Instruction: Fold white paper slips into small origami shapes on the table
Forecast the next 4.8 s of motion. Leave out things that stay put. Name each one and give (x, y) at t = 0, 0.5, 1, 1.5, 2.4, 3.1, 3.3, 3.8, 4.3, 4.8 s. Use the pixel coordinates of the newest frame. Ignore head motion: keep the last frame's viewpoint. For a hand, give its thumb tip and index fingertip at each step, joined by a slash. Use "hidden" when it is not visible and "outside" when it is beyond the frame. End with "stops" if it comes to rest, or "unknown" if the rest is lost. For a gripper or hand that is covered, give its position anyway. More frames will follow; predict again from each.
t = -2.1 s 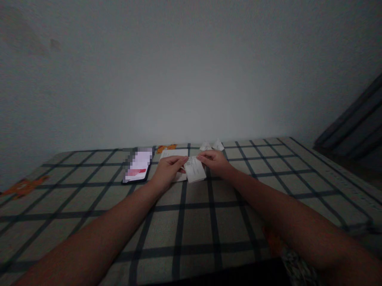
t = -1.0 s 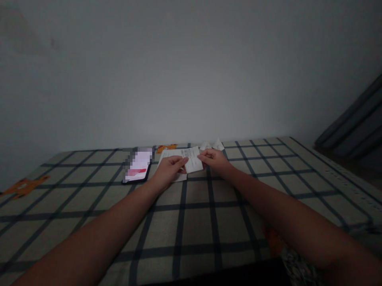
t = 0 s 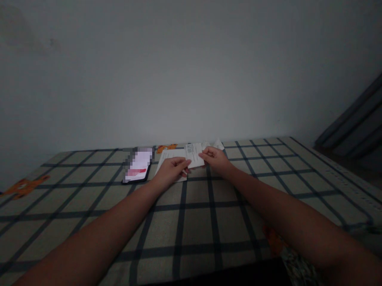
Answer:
white printed paper slip: (195, 155) (196, 153) (192, 159) (193, 163) (193, 171) (195, 180) (194, 182) (192, 168) (197, 163) (197, 163)
left hand: (191, 162)/(192, 166) (191, 162)/(192, 168) (188, 159)/(191, 159) (187, 158)/(190, 156) (188, 160)/(190, 162) (193, 168)/(192, 170) (193, 167)/(191, 170) (185, 158)/(184, 162) (187, 158)/(189, 161) (187, 160)/(191, 158)
right hand: (200, 156)/(203, 158) (200, 154)/(204, 156) (198, 158)/(202, 160) (198, 161)/(201, 162) (199, 159)/(199, 162) (195, 168)/(196, 167) (195, 168)/(196, 168) (200, 158)/(201, 158) (202, 154)/(203, 157) (201, 156)/(204, 156)

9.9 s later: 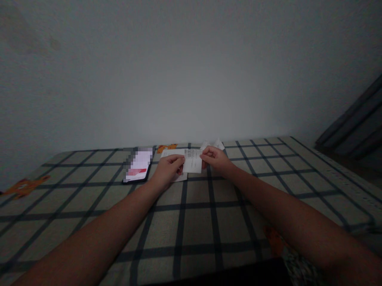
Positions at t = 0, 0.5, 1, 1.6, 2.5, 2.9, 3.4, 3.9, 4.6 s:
white printed paper slip: (192, 161) (193, 160) (193, 159) (194, 155) (195, 153) (196, 152) (196, 152) (196, 153) (194, 156)

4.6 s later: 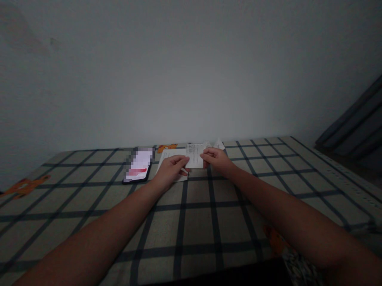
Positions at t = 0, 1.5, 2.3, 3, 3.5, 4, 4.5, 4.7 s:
white printed paper slip: (195, 156) (193, 171) (195, 170) (193, 170) (193, 170) (195, 168) stops
right hand: (201, 155)/(202, 159) (201, 156)/(202, 165) (201, 156)/(201, 166) (201, 156)/(201, 162) (201, 159)/(199, 156) (201, 165)/(201, 166) (201, 158)/(204, 160) (202, 156)/(203, 156)

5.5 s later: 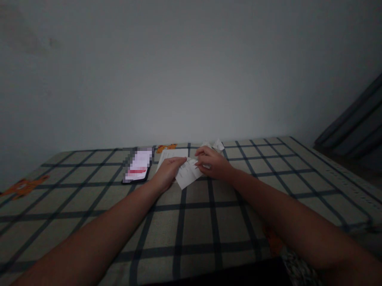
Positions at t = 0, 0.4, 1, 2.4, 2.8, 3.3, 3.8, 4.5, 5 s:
white printed paper slip: (189, 172) (189, 173) (189, 170) (190, 159) stops
left hand: (187, 160)/(191, 162) (190, 162)/(193, 163) (182, 152)/(192, 155) (190, 161)/(192, 164) stops
right hand: (201, 167)/(198, 167) (201, 172)/(197, 171) (197, 163)/(199, 166) (198, 159)/(197, 162) stops

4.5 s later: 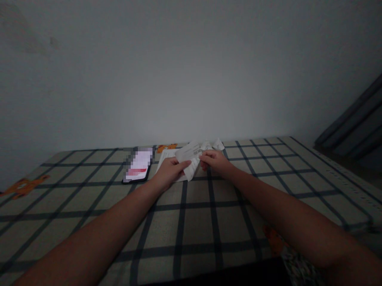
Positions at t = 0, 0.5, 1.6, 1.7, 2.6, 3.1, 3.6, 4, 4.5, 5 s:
white printed paper slip: (190, 158) (189, 157) (189, 157) (189, 157) (185, 154) (193, 160) (195, 150) (191, 152) (182, 154) (186, 154)
left hand: (190, 162)/(191, 165) (190, 162)/(191, 164) (189, 161)/(190, 165) (189, 161)/(190, 165) (186, 158)/(187, 159) (191, 165)/(193, 163) (192, 164)/(193, 166) (188, 160)/(187, 166) (180, 156)/(180, 156) (184, 157)/(183, 161)
right hand: (200, 157)/(203, 164) (199, 157)/(200, 165) (195, 165)/(198, 172) (196, 164)/(198, 171) (194, 169)/(197, 176) (196, 166)/(195, 166) (198, 158)/(199, 159) (195, 166)/(197, 169) (202, 166)/(196, 144) (198, 167)/(192, 164)

